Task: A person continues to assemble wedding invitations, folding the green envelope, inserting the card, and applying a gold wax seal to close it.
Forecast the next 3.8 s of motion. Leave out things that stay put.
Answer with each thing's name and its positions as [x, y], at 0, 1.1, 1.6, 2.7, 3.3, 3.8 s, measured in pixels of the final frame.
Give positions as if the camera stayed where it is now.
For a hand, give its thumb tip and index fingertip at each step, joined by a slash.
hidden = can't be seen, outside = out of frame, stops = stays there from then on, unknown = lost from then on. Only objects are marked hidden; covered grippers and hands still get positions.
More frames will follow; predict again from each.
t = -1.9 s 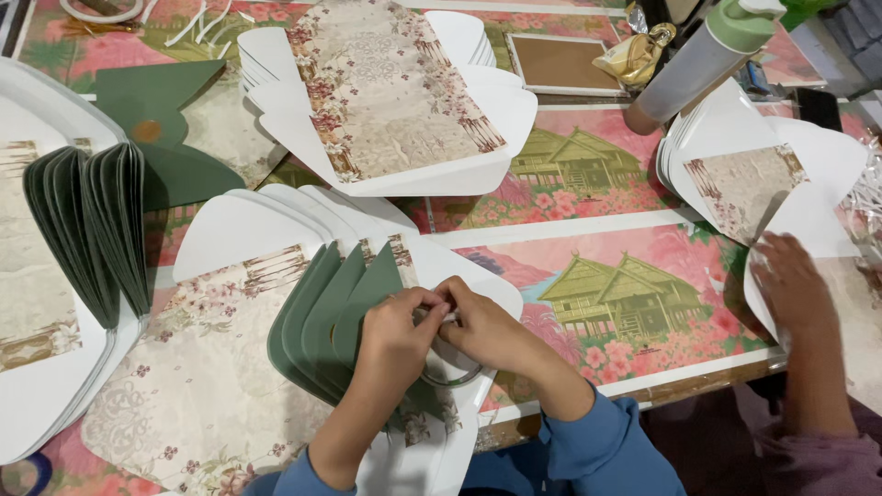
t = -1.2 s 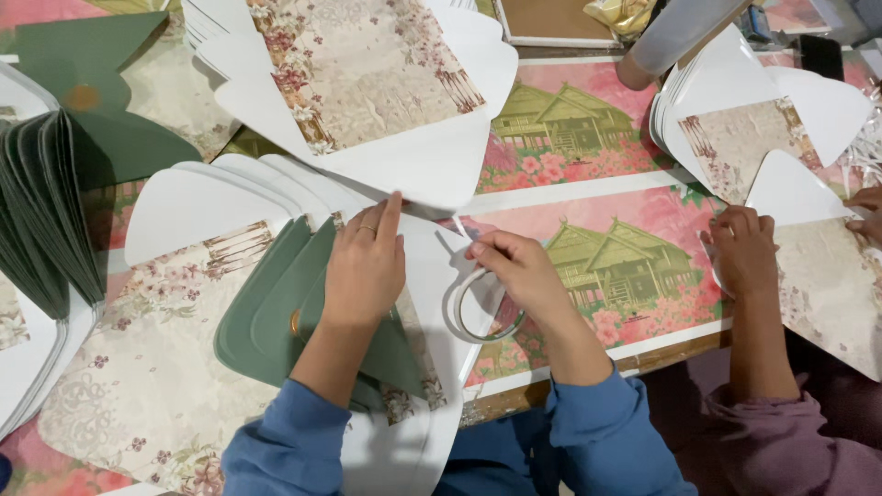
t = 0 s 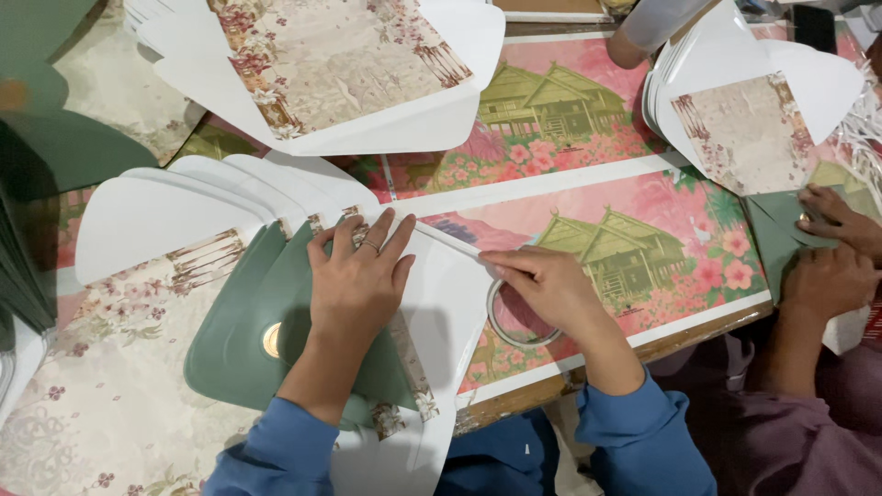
roll of double-sided tape: [524, 311] hidden [570, 286] [554, 273] [562, 273] [562, 273]
stack of unfolded green floral-lined envelopes: [241, 338] [251, 330] [251, 322] [247, 325] [242, 331] [236, 344]
left hand: [410, 259]/[410, 228] [441, 280]/[479, 255] [414, 260]/[447, 234] [418, 260]/[445, 244] [434, 322]/[434, 276] [418, 346]/[425, 318]
right hand: [500, 277]/[485, 267] [471, 355]/[499, 366] [490, 282]/[496, 250] [554, 253]/[540, 231] [457, 278]/[474, 242] [496, 249]/[492, 244]

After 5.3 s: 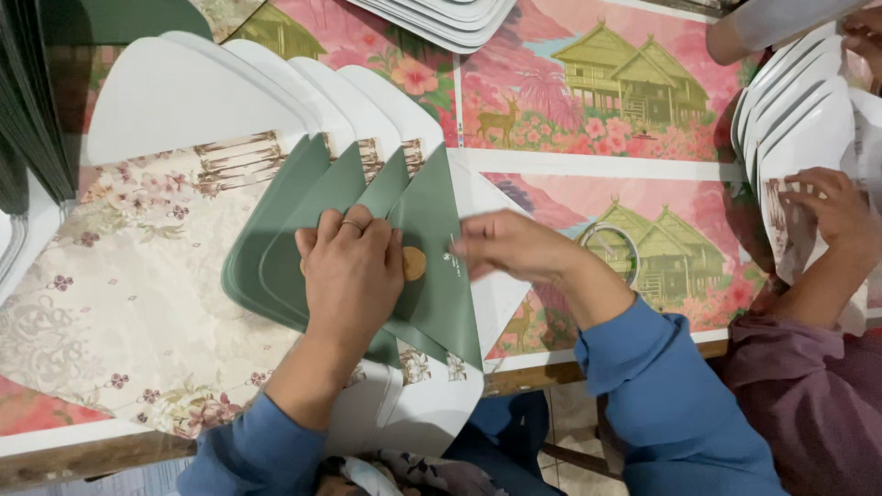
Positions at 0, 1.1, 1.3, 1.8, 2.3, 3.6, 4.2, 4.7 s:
stack of unfolded green floral-lined envelopes: [262, 262] [271, 263] [278, 257] [268, 243] [267, 251] [251, 266] [374, 255] [436, 224]
thick stack of green floral-lined envelopes: [30, 165] [30, 165] [30, 165] [30, 165] [30, 165] [30, 165] [30, 165] outside
left hand: [395, 237]/[380, 264] [480, 303]/[475, 292] [454, 304]/[446, 282] [435, 303]/[456, 276] [382, 249]/[356, 274] [396, 244]/[386, 260] [424, 265]/[405, 207] [31, 132]/outside
right hand: [458, 258]/[454, 261] [531, 237]/[526, 223] [532, 237]/[529, 220] [487, 207]/[485, 161] [456, 175]/[438, 182] [468, 349]/[465, 347] [489, 274]/[480, 283] [597, 249]/[605, 224]

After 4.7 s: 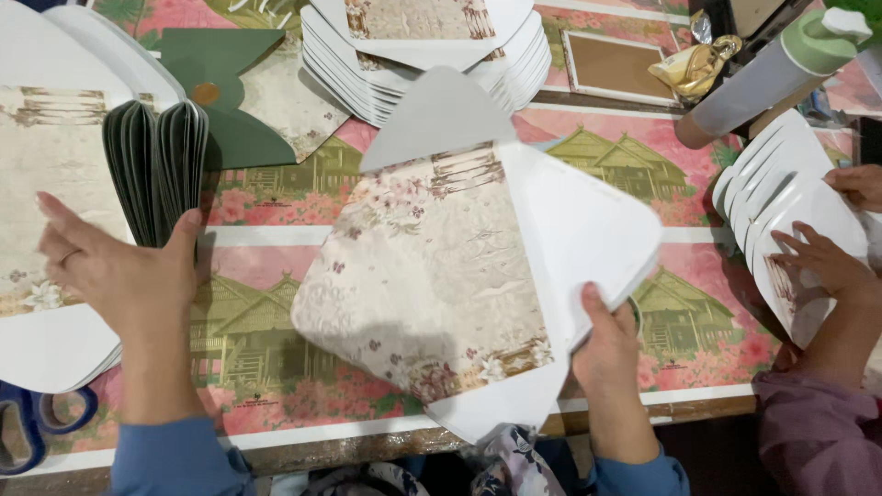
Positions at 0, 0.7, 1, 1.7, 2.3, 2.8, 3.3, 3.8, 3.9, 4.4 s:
stack of unfolded green floral-lined envelopes: [448, 276] [445, 283] [444, 298] [420, 298] [397, 257] [418, 370] [395, 342] [393, 340] [388, 335] [388, 330]
thick stack of green floral-lined envelopes: [76, 200] [569, 276] hidden hidden hidden hidden hidden hidden hidden hidden
left hand: [191, 222]/[37, 208] [360, 235]/[347, 204] [341, 257]/[344, 246] [288, 273]/[290, 250] [273, 333]/[256, 324] [326, 412]/[324, 392] [429, 419]/[414, 390] [494, 373]/[505, 350] [497, 379]/[510, 345] [489, 370]/[501, 346]
right hand: [589, 298]/[598, 280] [568, 333]/[560, 297] [539, 329]/[561, 304] [603, 299]/[594, 268] [594, 232]/[567, 234] [774, 258]/[765, 230] [499, 301]/[520, 287] [537, 306]/[541, 288] [536, 306]/[540, 288] [550, 282]/[526, 256]

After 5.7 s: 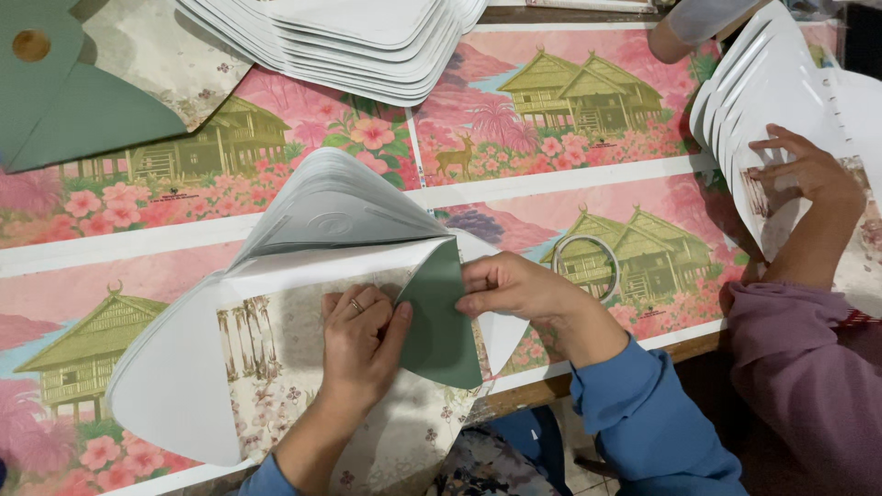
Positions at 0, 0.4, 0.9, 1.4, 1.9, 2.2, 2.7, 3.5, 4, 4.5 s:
stack of unfolded green floral-lined envelopes: [338, 338] [338, 340] [337, 333] [310, 340] [303, 343] [307, 343] [317, 344] [298, 350] [294, 358] [302, 352]
left hand: [409, 308]/[385, 348] [409, 307]/[387, 347] [429, 329]/[436, 300] [471, 360]/[478, 326] [461, 360]/[465, 340] [420, 321]/[402, 331] [418, 331]/[428, 297] [459, 358]/[471, 329] [432, 329]/[409, 330] [416, 326]/[418, 299]
right hand: [459, 315]/[450, 306] [467, 352]/[457, 346] [503, 299]/[517, 264] [510, 282]/[509, 261] [470, 276]/[465, 235] [438, 293]/[441, 244] [488, 297]/[499, 254] [534, 251]/[504, 235] [452, 282]/[450, 238] [494, 289]/[502, 251]

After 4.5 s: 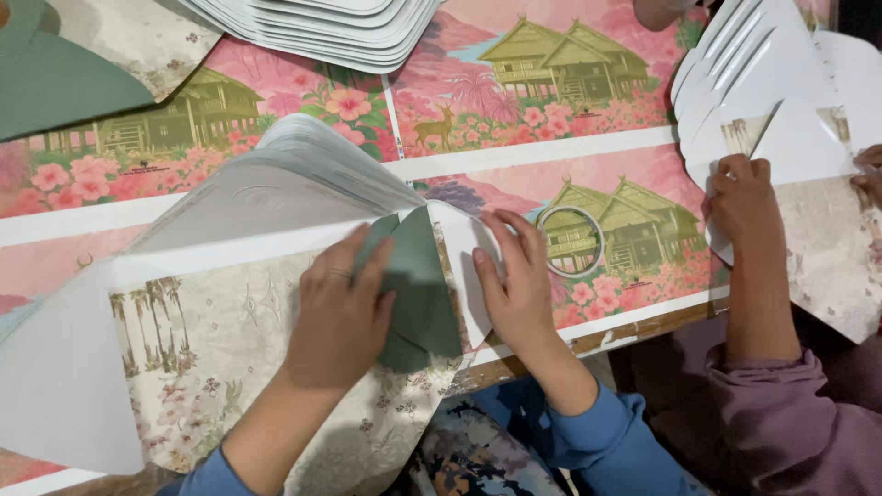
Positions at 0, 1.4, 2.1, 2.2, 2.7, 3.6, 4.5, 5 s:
stack of unfolded green floral-lined envelopes: [276, 324] [264, 335] [270, 339] [259, 341] [248, 339] [254, 335] stops
left hand: [395, 298]/[396, 271] [404, 276]/[381, 288] [450, 323]/[443, 331] [436, 324]/[427, 326] [438, 330]/[449, 297] [407, 299]/[403, 262] [442, 334]/[442, 314] [396, 269]/[370, 303]
right hand: [473, 259]/[481, 221] [426, 244]/[427, 201] [473, 258]/[490, 226] [473, 258]/[491, 227] [511, 219]/[464, 199] [468, 257]/[471, 220] [481, 233]/[459, 202] [459, 208]/[443, 204]

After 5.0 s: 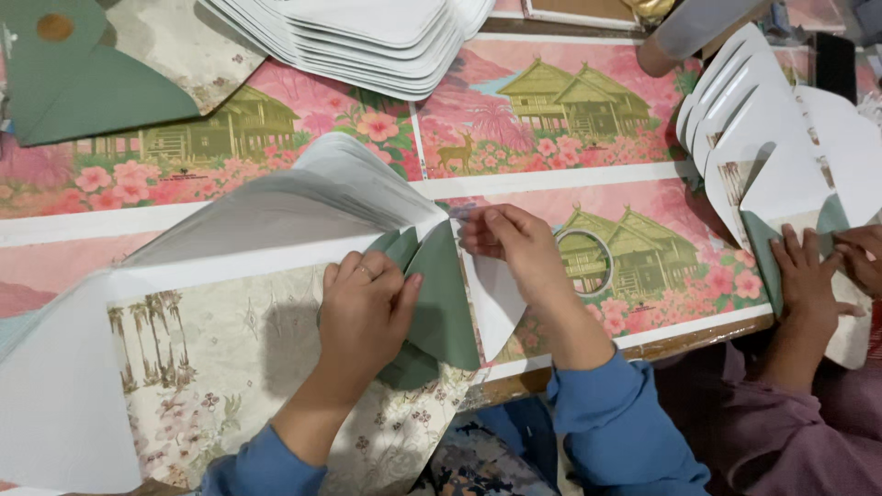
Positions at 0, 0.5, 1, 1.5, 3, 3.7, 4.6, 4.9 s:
stack of unfolded green floral-lined envelopes: [283, 344] [293, 353] [285, 348] [347, 334] [348, 328] [346, 334] [330, 333] [317, 338]
small batch of creased floral-lined envelopes: hidden hidden hidden [353, 324] [581, 123] stops
left hand: [420, 281]/[393, 312] [410, 282]/[393, 309] [393, 278]/[385, 293] [490, 383]/[482, 303] [456, 342]/[471, 317] [427, 304]/[403, 324] [485, 335]/[469, 340] [486, 359]/[472, 350]
right hand: [477, 228]/[462, 224] [456, 304]/[455, 305] [475, 351]/[463, 332] [487, 357]/[494, 302] [501, 247]/[481, 218] [441, 268]/[435, 232] [493, 276]/[508, 255] [499, 275]/[504, 261]

